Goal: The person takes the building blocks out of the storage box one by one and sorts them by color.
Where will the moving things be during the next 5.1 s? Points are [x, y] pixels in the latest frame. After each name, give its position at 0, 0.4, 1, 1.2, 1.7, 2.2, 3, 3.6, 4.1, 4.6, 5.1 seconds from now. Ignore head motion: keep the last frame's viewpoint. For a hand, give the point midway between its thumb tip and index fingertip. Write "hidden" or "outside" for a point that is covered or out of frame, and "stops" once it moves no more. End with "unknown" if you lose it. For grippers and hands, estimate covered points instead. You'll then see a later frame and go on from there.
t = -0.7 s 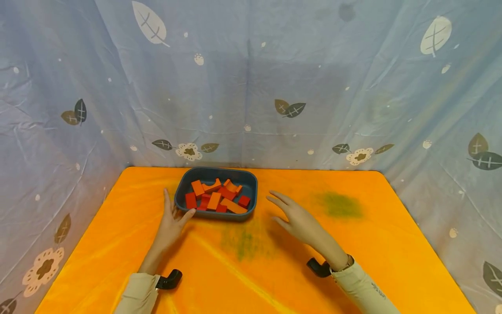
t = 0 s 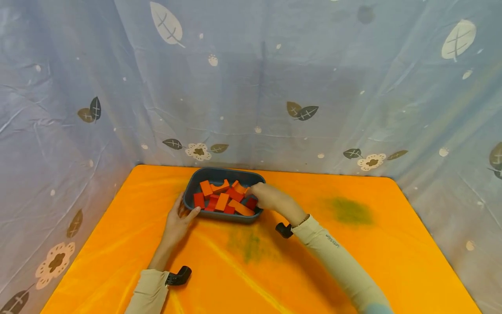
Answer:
red cube block: [252, 203] [250, 204] [251, 193] [265, 183] [281, 191] stops
red cube block: [229, 209] [229, 209] [229, 209] [229, 209] [229, 209] [229, 209] [229, 209] [230, 208] [234, 201] [254, 191] [296, 186]
right hand: [253, 201] [252, 204] [251, 194] [267, 186] [284, 193] [287, 194] [234, 209] [230, 210] [234, 204] [255, 192] [298, 185]

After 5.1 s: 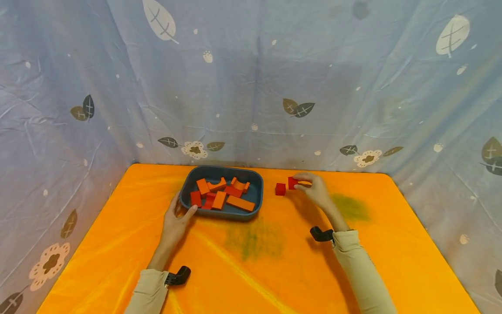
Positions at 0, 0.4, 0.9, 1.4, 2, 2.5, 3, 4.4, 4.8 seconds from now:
red cube block: [293, 183] [299, 189] stops
flat red rectangular block: [233, 191] [233, 191] [233, 191] [233, 191] [233, 191] [229, 190] [229, 192] [261, 183] [300, 182]
right hand: [295, 183] [304, 188] [305, 188] [289, 180] [237, 194] [237, 196] [233, 198] [266, 183] [307, 182]

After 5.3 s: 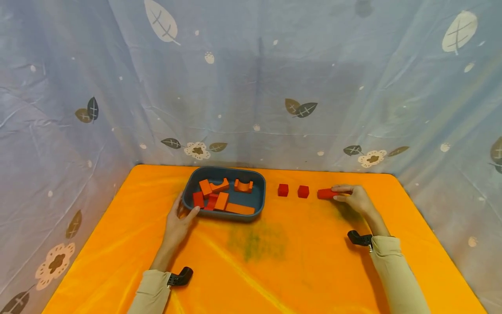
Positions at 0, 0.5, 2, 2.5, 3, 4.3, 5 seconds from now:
red arch block: [211, 202] [211, 202] [211, 202] [212, 203] [213, 202] [225, 194] [231, 187]
right hand: [334, 194] [336, 197] [209, 198] [217, 203] [217, 203] [230, 196] [235, 186]

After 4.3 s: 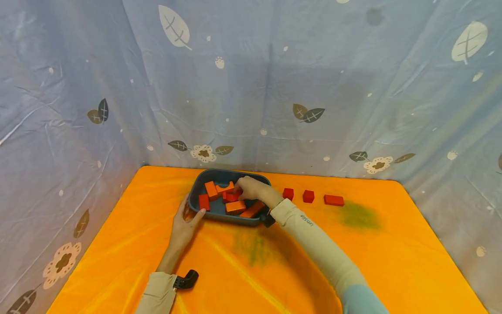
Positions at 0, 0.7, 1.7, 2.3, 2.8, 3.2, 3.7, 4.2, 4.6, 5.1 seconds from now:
red arch block: [231, 197] [238, 190] [328, 185] [365, 201] stops
right hand: [236, 199] [241, 189] [336, 185] [374, 201] [371, 195] [328, 183] [243, 186] [205, 198] [203, 205] [208, 202]

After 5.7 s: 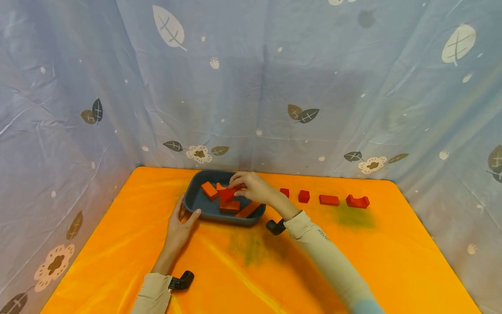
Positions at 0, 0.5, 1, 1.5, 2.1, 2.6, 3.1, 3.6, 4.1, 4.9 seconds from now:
thick red rectangular block: [227, 194] [267, 188] [327, 188] [393, 201] [387, 206] stops
long flat orange block: [248, 209] [248, 209] [248, 209] [248, 209] [248, 209] [248, 209] [248, 209] [247, 210] [243, 207] [281, 194]
right hand: [231, 193] [273, 187] [336, 187] [401, 203] [399, 207] [383, 190] [282, 191] [250, 209] [247, 207] [291, 192]

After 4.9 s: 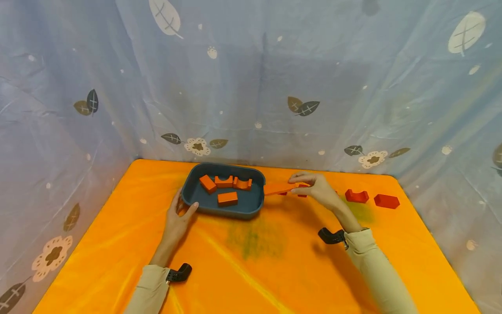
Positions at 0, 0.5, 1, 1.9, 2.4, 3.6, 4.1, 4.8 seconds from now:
long flat orange block: [280, 188] [284, 208] [283, 210] stops
short orange rectangular block: [227, 199] [227, 199] [227, 199] [227, 199] [227, 201] [283, 193] [319, 206] [321, 210]
right hand: [290, 187] [295, 209] [294, 214] [238, 201] [233, 202] [291, 192] [328, 204] [329, 213]

